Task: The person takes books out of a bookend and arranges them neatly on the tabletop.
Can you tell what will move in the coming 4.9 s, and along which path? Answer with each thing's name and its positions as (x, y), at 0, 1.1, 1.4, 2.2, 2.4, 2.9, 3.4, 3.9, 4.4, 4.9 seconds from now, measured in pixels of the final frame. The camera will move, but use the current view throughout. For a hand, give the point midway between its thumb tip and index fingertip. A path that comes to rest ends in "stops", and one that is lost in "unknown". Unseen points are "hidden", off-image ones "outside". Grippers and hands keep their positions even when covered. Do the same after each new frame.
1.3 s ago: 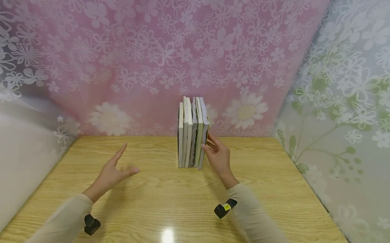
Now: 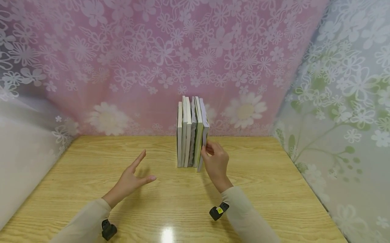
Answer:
yellow book with horse cartoon cover: (204, 134) (205, 141) (206, 145) (218, 159) (222, 164) (223, 179) (220, 187) (217, 189) (213, 190) (201, 187)
right hand: (209, 144) (208, 150) (209, 156) (232, 168) (238, 170) (245, 177) (245, 181) (242, 181) (239, 182) (236, 177)

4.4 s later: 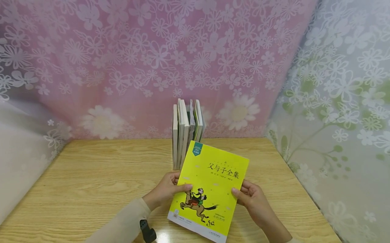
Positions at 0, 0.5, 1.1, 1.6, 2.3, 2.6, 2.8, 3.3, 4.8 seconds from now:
yellow book with horse cartoon cover: (208, 190) (197, 188) (167, 183) (139, 180) (116, 180) (107, 182) (103, 184) (106, 186) (107, 186)
yellow book with two folk figures on cover: (199, 128) (199, 128) (199, 128) (199, 128) (199, 128) (199, 128) (197, 130) (198, 130) (198, 137)
left hand: (198, 181) (187, 180) (158, 179) (131, 179) (106, 179) (99, 179) (99, 180) (101, 184) (92, 185)
right hand: (234, 182) (231, 177) (224, 161) (214, 145) (204, 136) (202, 135) (202, 134) (201, 134) (202, 144)

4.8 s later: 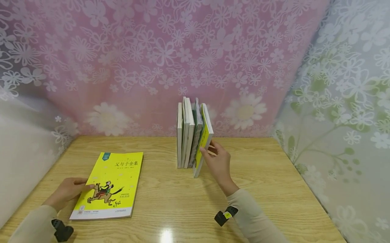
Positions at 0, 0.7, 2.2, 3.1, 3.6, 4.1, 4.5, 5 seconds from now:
yellow book with two folk figures on cover: (205, 140) (205, 141) (211, 154) (218, 164) (224, 169) (224, 176) (220, 179) (215, 179)
left hand: (97, 182) (98, 181) (115, 164) (143, 160) (160, 156) (177, 158) (189, 159) (196, 162)
right hand: (207, 143) (206, 148) (216, 163) (228, 172) (234, 177) (236, 181) (234, 182) (231, 181)

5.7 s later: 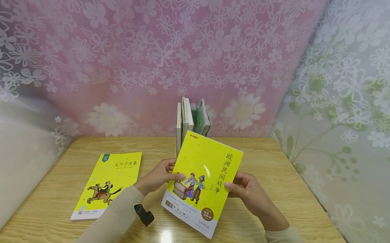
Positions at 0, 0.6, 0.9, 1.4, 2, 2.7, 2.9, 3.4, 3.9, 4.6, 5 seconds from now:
yellow book with two folk figures on cover: (202, 183) (197, 180) (192, 181) (173, 182) (141, 183) (119, 180) (113, 180) (107, 184) (107, 186) (108, 183) (109, 182)
green book with cat illustration: (204, 126) (204, 126) (204, 126) (204, 126) (204, 126) (204, 126) (204, 126) (199, 130) (198, 130) (198, 133) (199, 137)
left hand: (191, 169) (186, 171) (182, 172) (162, 171) (131, 175) (108, 175) (103, 176) (99, 178) (102, 179) (98, 177) (100, 175)
right hand: (225, 179) (222, 179) (220, 179) (224, 171) (227, 151) (215, 140) (213, 138) (208, 132) (205, 131) (208, 137) (208, 141)

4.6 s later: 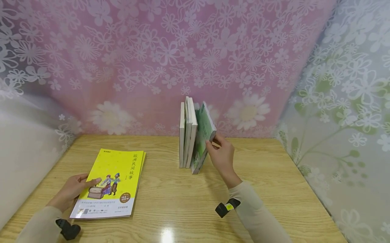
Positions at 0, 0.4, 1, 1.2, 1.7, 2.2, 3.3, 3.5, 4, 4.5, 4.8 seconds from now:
green book with cat illustration: (205, 137) (205, 141) (205, 142) (206, 143) (206, 146) (209, 148) (214, 161) (215, 164) (219, 169) (219, 171) (215, 173)
left hand: (101, 176) (103, 174) (102, 174) (101, 174) (100, 174) (101, 173) (115, 153) (123, 152) (140, 151) (155, 150) (167, 150)
right hand: (211, 137) (212, 142) (207, 154) (207, 156) (209, 160) (214, 161) (222, 169) (223, 171) (227, 175) (229, 177) (227, 178)

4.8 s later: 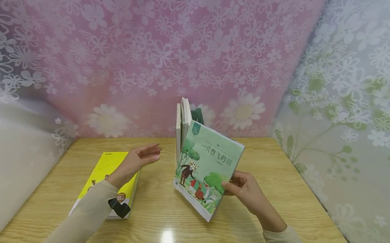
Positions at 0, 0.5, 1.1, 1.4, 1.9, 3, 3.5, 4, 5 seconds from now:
green book with cat illustration: (208, 169) (204, 171) (198, 174) (197, 174) (195, 174) (159, 178) (133, 178) (112, 179) (110, 182)
left hand: (163, 150) (180, 150) (185, 157) (185, 159) (183, 161) (149, 167) (122, 171) (101, 172) (99, 174)
right hand: (223, 177) (220, 178) (218, 175) (218, 176) (217, 177) (221, 157) (215, 148) (211, 147) (200, 145)

